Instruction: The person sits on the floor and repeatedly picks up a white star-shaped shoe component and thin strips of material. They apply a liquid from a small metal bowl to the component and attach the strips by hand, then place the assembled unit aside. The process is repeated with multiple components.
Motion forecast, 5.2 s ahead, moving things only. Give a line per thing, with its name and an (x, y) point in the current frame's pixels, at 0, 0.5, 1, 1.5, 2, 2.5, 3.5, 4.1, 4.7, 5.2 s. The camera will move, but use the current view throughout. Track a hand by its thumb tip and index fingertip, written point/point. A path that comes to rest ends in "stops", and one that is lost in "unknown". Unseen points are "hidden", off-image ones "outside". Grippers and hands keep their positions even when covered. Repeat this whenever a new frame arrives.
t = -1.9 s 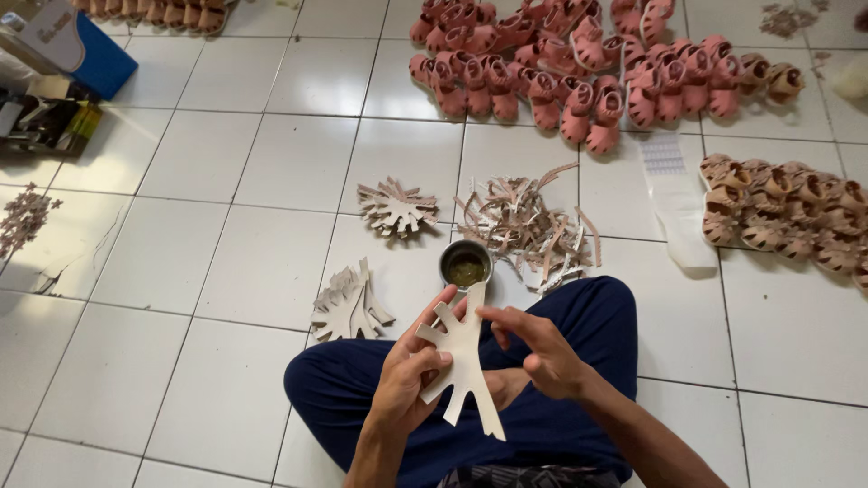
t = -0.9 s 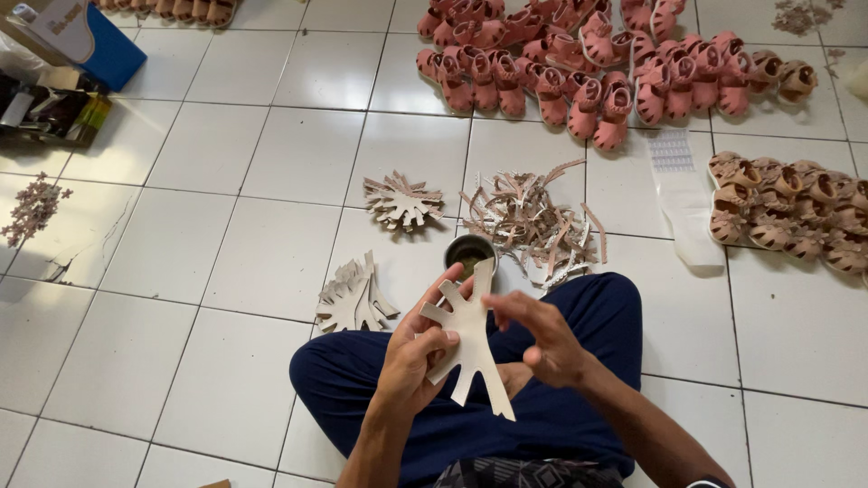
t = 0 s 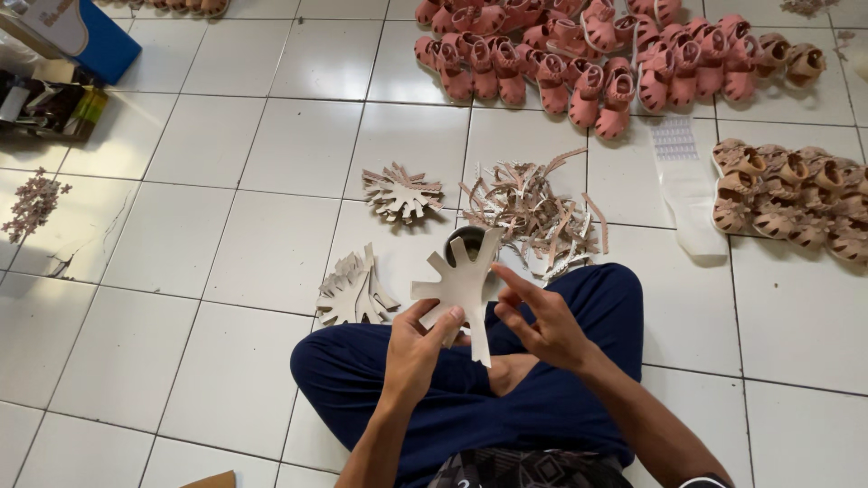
white star-shaped shoe component: (462, 290) (460, 292) (457, 286) (459, 266) (457, 266) (446, 258) (440, 284) stops
left hand: (457, 311)/(462, 304) (456, 312)/(462, 304) (452, 309)/(455, 300) (463, 308)/(461, 292) (462, 307)/(464, 292) (451, 296)/(455, 283) (436, 294)/(434, 290) (428, 293)/(434, 287) stops
right hand: (499, 312)/(499, 265) (495, 333)/(485, 307) (496, 338)/(478, 316) (491, 323)/(485, 282) (493, 326)/(483, 296) (493, 347)/(474, 324) (546, 216)/(553, 180) (531, 218)/(519, 189) (544, 234)/(568, 201) (553, 219)/(565, 191)

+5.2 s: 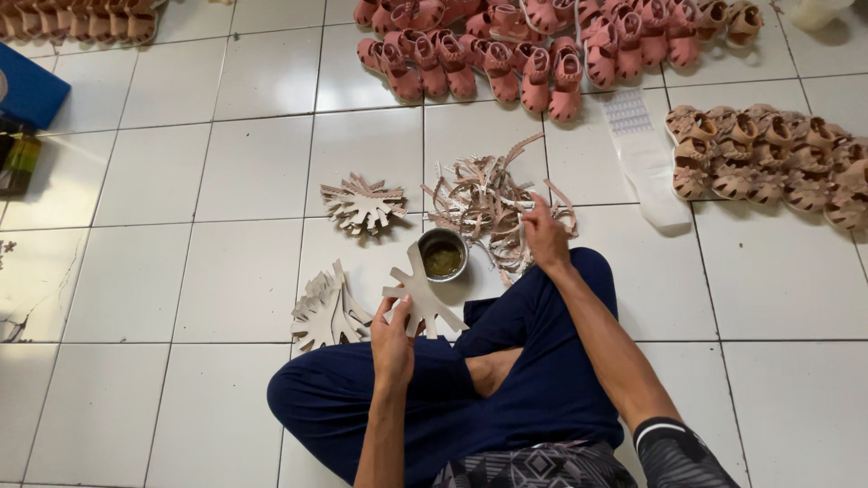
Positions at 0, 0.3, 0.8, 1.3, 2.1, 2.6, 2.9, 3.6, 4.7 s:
white star-shaped shoe component: (420, 291) (418, 309) (418, 307) (419, 302) (422, 307) (426, 311) (435, 313) (464, 318) (465, 318)
thin pinkish-tan strip: hidden hidden hidden hidden hidden (489, 252) (487, 253) (469, 277) (461, 290)
left hand: (405, 296)/(410, 286) (406, 300)/(407, 288) (404, 295)/(406, 291) (403, 293)/(401, 285) (407, 296)/(407, 295) (409, 301)/(407, 286) (415, 296)/(417, 287) (442, 285)/(455, 275) (445, 278)/(459, 272)
right hand: (520, 207)/(529, 177) (514, 218)/(510, 179) (504, 223)/(527, 178) (484, 232)/(490, 182) (495, 231)/(516, 196) (472, 240)/(502, 187) (483, 271)/(508, 220) (482, 299)/(495, 241) (470, 302)/(478, 244)

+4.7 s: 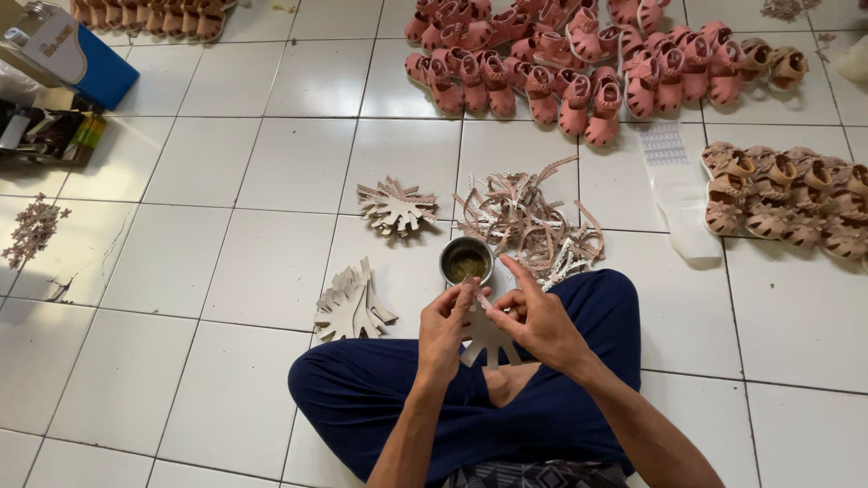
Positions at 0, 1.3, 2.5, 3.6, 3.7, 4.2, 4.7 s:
white star-shaped shoe component: (484, 328) (482, 317) (479, 294) (482, 303) (482, 301) (481, 298) (475, 307)
thin pinkish-tan strip: (483, 300) (480, 292) (481, 277) (484, 286) (484, 285) (482, 282) (476, 288)
left hand: (468, 286)/(481, 282) (457, 282)/(466, 271) (445, 277)/(447, 267) (478, 297)/(454, 272) (475, 293)/(452, 272) (459, 288)/(454, 270) (460, 287)/(462, 272)
right hand: (491, 313)/(503, 256) (495, 308)/(521, 254) (513, 285)/(578, 229) (504, 284)/(534, 240) (503, 284)/(533, 240) (510, 282)/(540, 241) (490, 300)/(497, 260)

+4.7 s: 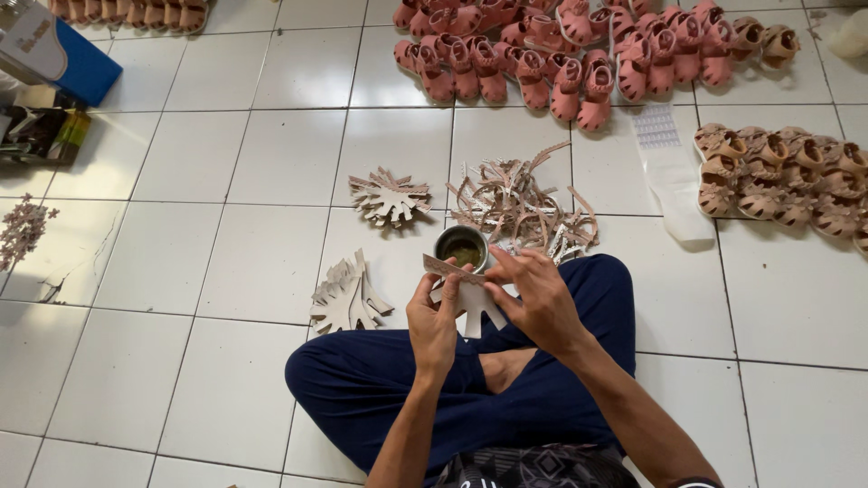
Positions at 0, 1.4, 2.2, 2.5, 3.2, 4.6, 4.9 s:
white star-shaped shoe component: (471, 296) (463, 307) (437, 311) (409, 318) (430, 310) (459, 325) (459, 320)
thin pinkish-tan strip: (471, 277) (596, 207) (629, 240) (621, 234) stops
left hand: (455, 276)/(457, 261) (441, 287)/(444, 292) (420, 307)/(417, 301) (400, 319)/(398, 315) (422, 317)/(422, 301) (449, 331)/(449, 289) (447, 329)/(448, 284)
right hand: (486, 288)/(491, 248) (585, 189)/(605, 166) (629, 237)/(649, 216) (630, 245)/(662, 227) (460, 287)/(467, 241) (525, 307)/(482, 271) (515, 339)/(475, 297)

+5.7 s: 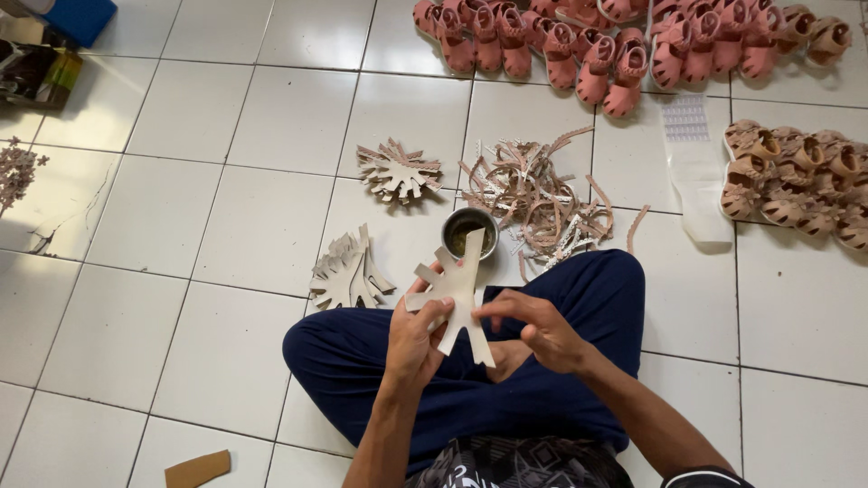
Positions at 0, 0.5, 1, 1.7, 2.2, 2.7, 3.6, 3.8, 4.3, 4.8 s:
white star-shaped shoe component: (457, 293) (455, 272) (439, 259) (463, 282) (459, 293) (451, 298) (456, 303) (461, 302) (483, 290) (488, 291)
thin pinkish-tan strip: hidden hidden hidden hidden hidden hidden (579, 214) (577, 213) (508, 251) (486, 255)
left hand: (449, 301)/(449, 261) (446, 276)/(437, 246) (427, 266)/(425, 258) (446, 274)/(446, 271) (443, 284)/(444, 276) (434, 289)/(437, 285) (434, 283)/(438, 275) (444, 280)/(449, 269) (470, 258)/(480, 252) (476, 262)/(484, 254)
right hand: (529, 335)/(478, 310) (510, 330)/(471, 291) (565, 248)/(568, 228) (593, 190)/(610, 166) (595, 181)/(625, 144) (589, 181)/(600, 155) (568, 215)/(597, 183) (570, 209)/(601, 172) (518, 263)/(533, 220) (495, 263)/(511, 226)

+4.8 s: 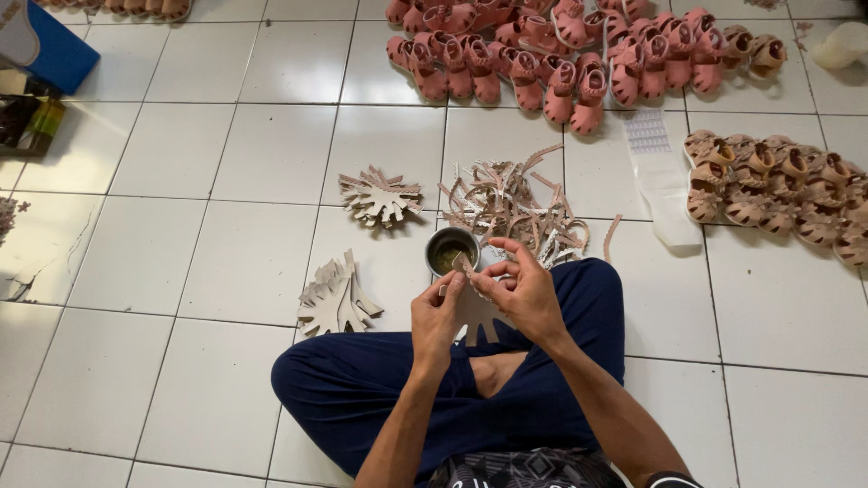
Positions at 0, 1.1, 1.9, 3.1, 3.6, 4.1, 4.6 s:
white star-shaped shoe component: (473, 306) (474, 310) (459, 308) (457, 296) (459, 292) (456, 288) (453, 289)
thin pinkish-tan strip: (469, 271) (467, 281) (454, 282) (455, 275) stops
left hand: (460, 278)/(467, 270) (458, 278)/(463, 273) (441, 273)/(448, 272) (438, 272)/(434, 259) (455, 281)/(444, 262) (441, 280)/(435, 271) (436, 281)/(429, 271)
right hand: (478, 278)/(491, 242) (471, 288)/(485, 256) (464, 294)/(479, 252) (472, 288)/(481, 251) (478, 283)/(486, 248) (498, 270)/(513, 236) (496, 268)/(534, 219)

